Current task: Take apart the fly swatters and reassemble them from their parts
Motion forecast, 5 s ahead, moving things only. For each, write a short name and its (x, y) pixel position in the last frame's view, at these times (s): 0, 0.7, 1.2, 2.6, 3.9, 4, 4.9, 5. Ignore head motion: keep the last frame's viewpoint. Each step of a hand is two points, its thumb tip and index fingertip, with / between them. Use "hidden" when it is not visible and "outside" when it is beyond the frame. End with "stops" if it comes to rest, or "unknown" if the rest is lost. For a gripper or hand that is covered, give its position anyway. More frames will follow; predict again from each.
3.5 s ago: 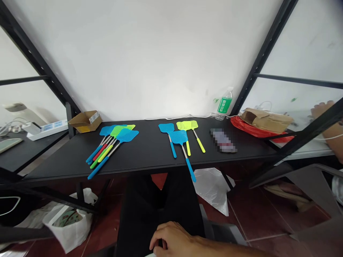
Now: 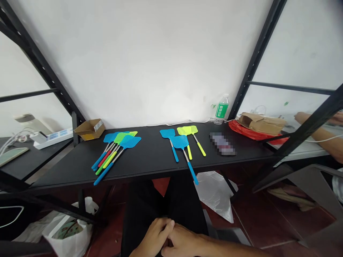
yellow swatter head: (192, 129) (192, 129) (192, 129) (192, 129) (141, 132) (141, 132) (182, 106) (188, 117)
yellow handle grip: (202, 149) (202, 149) (202, 149) (195, 142) (135, 157) (132, 158) (166, 130) (164, 130)
metal swatter rod: (196, 138) (196, 138) (196, 138) (196, 138) hidden hidden (173, 120) (174, 126)
blue swatter head: (180, 142) (180, 142) (180, 142) (175, 136) (123, 139) stops
blue handle grip: (193, 173) (193, 173) (193, 173) (192, 163) (111, 170) stops
metal swatter rod: (186, 156) (186, 156) (186, 156) (182, 146) (119, 153) stops
yellow handle grip: (189, 152) (189, 152) (189, 152) (188, 148) (118, 162) stops
left hand: (173, 220)/(174, 232) (173, 219)/(171, 237) (173, 220)/(169, 239) (171, 220)/(175, 232) (174, 223)/(176, 232) (174, 223)/(176, 232) (164, 134)/(165, 133) (161, 134)/(162, 132)

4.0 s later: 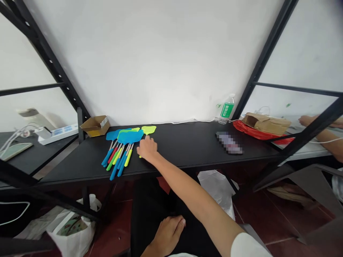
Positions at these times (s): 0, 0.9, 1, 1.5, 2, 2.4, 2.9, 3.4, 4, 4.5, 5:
yellow swatter head: (148, 130) (187, 103) (192, 112) (196, 113) (198, 109) (190, 108) (190, 110) (195, 109) (165, 109) (164, 108) (163, 104)
yellow handle grip: (140, 155) (173, 127) (171, 127) (171, 127) (168, 126) (167, 128) (163, 128) hidden hidden (154, 113) (154, 113)
metal swatter rod: hidden (180, 117) (180, 123) (182, 127) (180, 122) (178, 125) (176, 125) (181, 125) (185, 140) (182, 139) (179, 139)
left hand: (185, 219)/(186, 229) (172, 132)/(172, 132) (169, 132)/(170, 130) (169, 129)/(169, 134) (167, 127)/(167, 130) (170, 130)/(172, 130) (166, 130)/(167, 130) (169, 130)/(169, 134) (171, 124)/(177, 127) (171, 124)/(175, 127) (169, 123)/(169, 130)
right hand: (140, 148)/(142, 145) (178, 118)/(175, 123) (178, 119)/(176, 125) (177, 124)/(180, 132) (181, 120)/(180, 124) (178, 122)/(175, 126) (186, 117)/(182, 120) (191, 115)/(189, 119) (174, 122)/(176, 130) (172, 123)/(175, 130) (170, 124)/(171, 133)

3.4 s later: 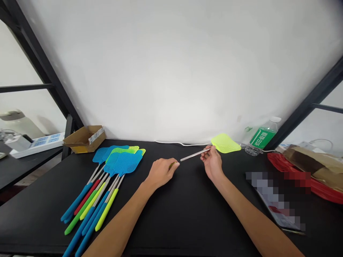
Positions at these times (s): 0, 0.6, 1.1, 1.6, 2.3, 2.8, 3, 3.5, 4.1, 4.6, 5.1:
yellow swatter head: (226, 143) (176, 148) (176, 148) (175, 142) (178, 143) (162, 134) (169, 139) (173, 144) (206, 155) (219, 167) (219, 167)
metal swatter rod: (195, 154) (202, 196) (199, 192) (195, 190) (192, 165) (200, 185) (203, 186) (189, 181) (180, 178) (184, 180) (188, 181)
left hand: (178, 163)/(177, 167) (182, 161)/(191, 165) (183, 160)/(188, 164) (179, 158)/(178, 169) (180, 159)/(181, 164) (162, 147)/(161, 147) (170, 151)/(170, 153) (175, 155)/(175, 158) (185, 173)/(186, 173) (183, 174)/(189, 173) (157, 149)/(160, 145)
right hand: (213, 144)/(208, 149) (187, 158)/(190, 170) (184, 160)/(187, 170) (180, 160)/(180, 172) (178, 161)/(179, 173) (182, 162)/(178, 158) (189, 159)/(185, 158) (188, 164)/(185, 157) (209, 153)/(214, 144) (199, 157)/(196, 155) (180, 173)/(178, 167)

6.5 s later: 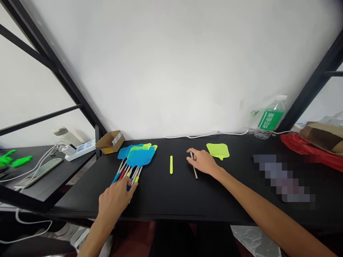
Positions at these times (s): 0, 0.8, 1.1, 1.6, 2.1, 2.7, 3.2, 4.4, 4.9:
blue swatter head: (140, 157) (140, 158) (151, 139) (221, 132) (239, 127) (209, 128) (187, 133) (161, 129) (217, 136)
blue handle grip: hidden (124, 200) (130, 181) (190, 154) (183, 157) (165, 166) (168, 162) (169, 166) (169, 166)
metal swatter rod: (135, 175) (131, 180) (140, 159) (206, 142) (213, 138) (196, 156) (203, 163) (201, 164) (204, 169)
left hand: (134, 183)/(128, 188) (121, 209)/(124, 197) (128, 188)/(129, 176) (189, 159)/(187, 156) (176, 157)/(174, 174) (168, 168)/(165, 166) (172, 164)/(170, 157) (175, 134)/(171, 136) (225, 150)/(219, 136)
right hand: (189, 158)/(188, 153) (190, 159)/(186, 153) (189, 156)/(186, 153) (201, 138)/(198, 146) (221, 128)/(219, 136) (197, 141)/(199, 151) (194, 144)/(192, 148) (190, 146)/(189, 152) unknown

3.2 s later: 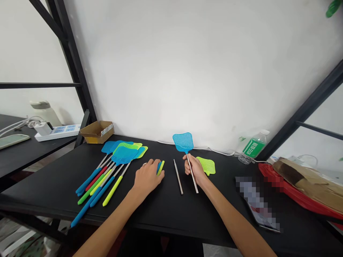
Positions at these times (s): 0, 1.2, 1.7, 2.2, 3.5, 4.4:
blue swatter head: (183, 142) (162, 132) (210, 151) (209, 165) stops
metal swatter rod: (192, 175) (191, 175) (193, 181) (196, 186) (194, 185) (193, 173)
yellow swatter head: hidden hidden hidden hidden (153, 155) (218, 160)
yellow handle grip: (113, 191) (113, 191) (113, 191) (113, 191) (119, 179) (180, 163)
metal swatter rod: (125, 169) (125, 169) (125, 169) (125, 169) (132, 168) (191, 161)
left hand: (162, 170)/(161, 162) (173, 141)/(168, 142) (214, 166)/(211, 152) (205, 159)/(202, 152) (120, 182)/(118, 178) (180, 165)/(177, 167)

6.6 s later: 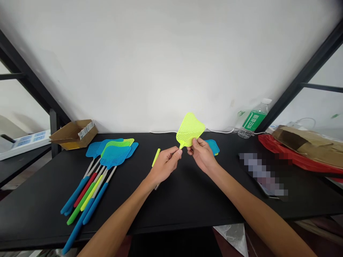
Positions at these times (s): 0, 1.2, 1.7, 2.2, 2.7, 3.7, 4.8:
metal swatter rod: (185, 168) (185, 168) (198, 159) (188, 169) (186, 168) (185, 165) (183, 165)
metal swatter rod: (197, 166) (197, 166) (200, 164) (189, 179) (186, 174) (186, 171) (184, 169)
yellow swatter head: (190, 130) (210, 136) (209, 146) stops
metal swatter rod: (167, 171) (175, 172) (186, 166) (187, 172) (184, 170) (182, 164) (181, 165)
left hand: (182, 151)/(179, 161) (185, 154)/(183, 147) (183, 157)/(176, 142) (183, 156)/(178, 143) (184, 161)/(184, 147) (180, 163)/(184, 159) (183, 166)/(185, 164)
right hand: (192, 139)/(191, 143) (218, 136)/(217, 135) (197, 149)/(200, 150) (184, 159)/(183, 152) (186, 154)/(184, 148) (186, 155)/(183, 150) (186, 155)/(184, 152)

